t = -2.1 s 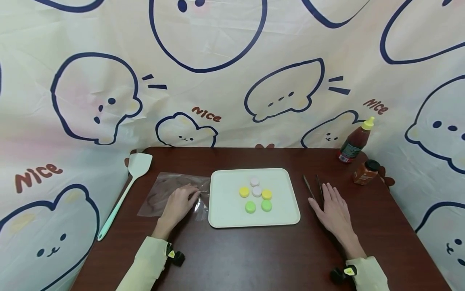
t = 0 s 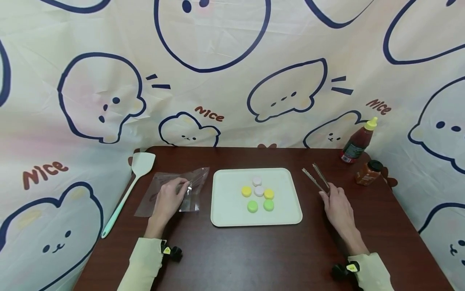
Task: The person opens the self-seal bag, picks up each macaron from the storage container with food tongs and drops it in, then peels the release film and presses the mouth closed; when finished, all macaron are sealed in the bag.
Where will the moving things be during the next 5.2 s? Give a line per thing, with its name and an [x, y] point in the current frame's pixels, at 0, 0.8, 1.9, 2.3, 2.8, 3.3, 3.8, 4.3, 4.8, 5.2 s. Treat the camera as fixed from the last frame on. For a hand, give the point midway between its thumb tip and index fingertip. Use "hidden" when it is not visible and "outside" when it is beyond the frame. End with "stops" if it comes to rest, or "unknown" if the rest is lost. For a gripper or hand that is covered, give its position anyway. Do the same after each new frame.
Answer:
metal food tongs: [318, 181] [299, 185] [278, 197] [284, 198] [284, 199] [284, 199] [283, 195] [274, 189] [246, 183] [222, 181]
yellow macaron: [269, 193] [269, 193] [269, 193] [269, 193] [269, 193] [269, 193] [268, 188] [260, 183] [232, 179] [205, 178]
right hand: [320, 188] [300, 192] [279, 203] [286, 204] [287, 204] [287, 205] [286, 200] [277, 196] [250, 189] [224, 185]

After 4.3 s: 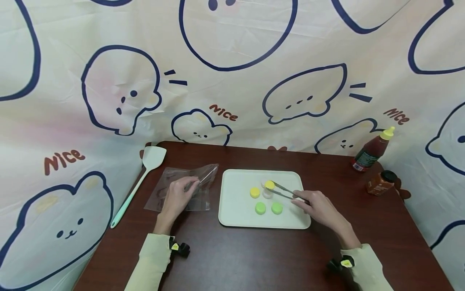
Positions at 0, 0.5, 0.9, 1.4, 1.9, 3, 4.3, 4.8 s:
metal food tongs: [285, 192] [257, 184] [233, 181] [226, 181] [224, 184] [221, 193] [229, 186] [226, 184]
yellow macaron: [270, 185] [242, 179] [216, 177] [211, 178] [208, 181] [207, 193] [213, 185] [210, 182]
right hand: [287, 199] [260, 191] [234, 185] [231, 187] [226, 189] [227, 198] [232, 192] [231, 191]

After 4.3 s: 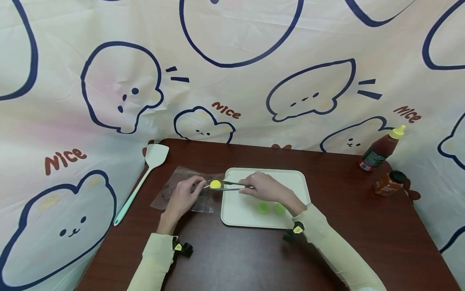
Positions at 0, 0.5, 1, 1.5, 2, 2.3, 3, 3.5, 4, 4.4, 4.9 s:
metal food tongs: [231, 186] [228, 184] [226, 190] [226, 188] [223, 190] [218, 191] [214, 188] [212, 187] [213, 185] [227, 184] [227, 186]
yellow macaron: [215, 184] [213, 181] [211, 189] [211, 188] [207, 191] [203, 193] [198, 188] [195, 185] [197, 191] stops
right hand: [235, 192] [233, 191] [232, 195] [228, 191] [224, 193] [218, 193] [216, 193] [217, 192] [216, 190] [233, 190] [234, 192]

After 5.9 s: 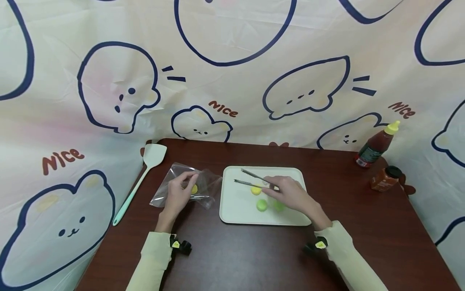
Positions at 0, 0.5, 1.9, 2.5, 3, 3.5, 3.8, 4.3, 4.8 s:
metal food tongs: [256, 180] [286, 188] [297, 213] [297, 212] [294, 204] [264, 192] [251, 189] [238, 191] [229, 187]
green macaron: [278, 206] [278, 206] [278, 206] [279, 203] [276, 195] [247, 186] [234, 185] [220, 187] [214, 180]
right hand: [257, 188] [287, 195] [299, 219] [300, 217] [297, 209] [269, 197] [255, 194] [241, 194] [232, 193]

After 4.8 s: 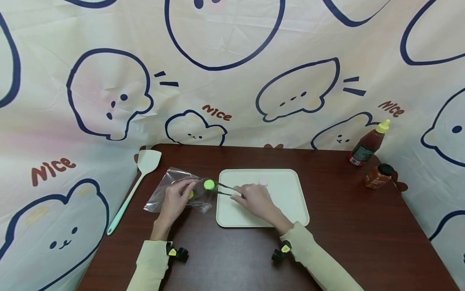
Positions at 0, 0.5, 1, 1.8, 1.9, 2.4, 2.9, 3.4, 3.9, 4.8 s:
metal food tongs: [225, 190] [216, 191] [210, 188] [202, 185] [202, 185] [202, 186] [205, 186] [213, 187] [220, 191] [237, 192]
green macaron: [209, 184] [203, 187] [197, 185] [184, 181] [183, 181] [182, 181] hidden hidden hidden hidden
right hand: [228, 196] [222, 197] [210, 191] [203, 192] [202, 191] [202, 191] [207, 189] [216, 191] [225, 197] [241, 196]

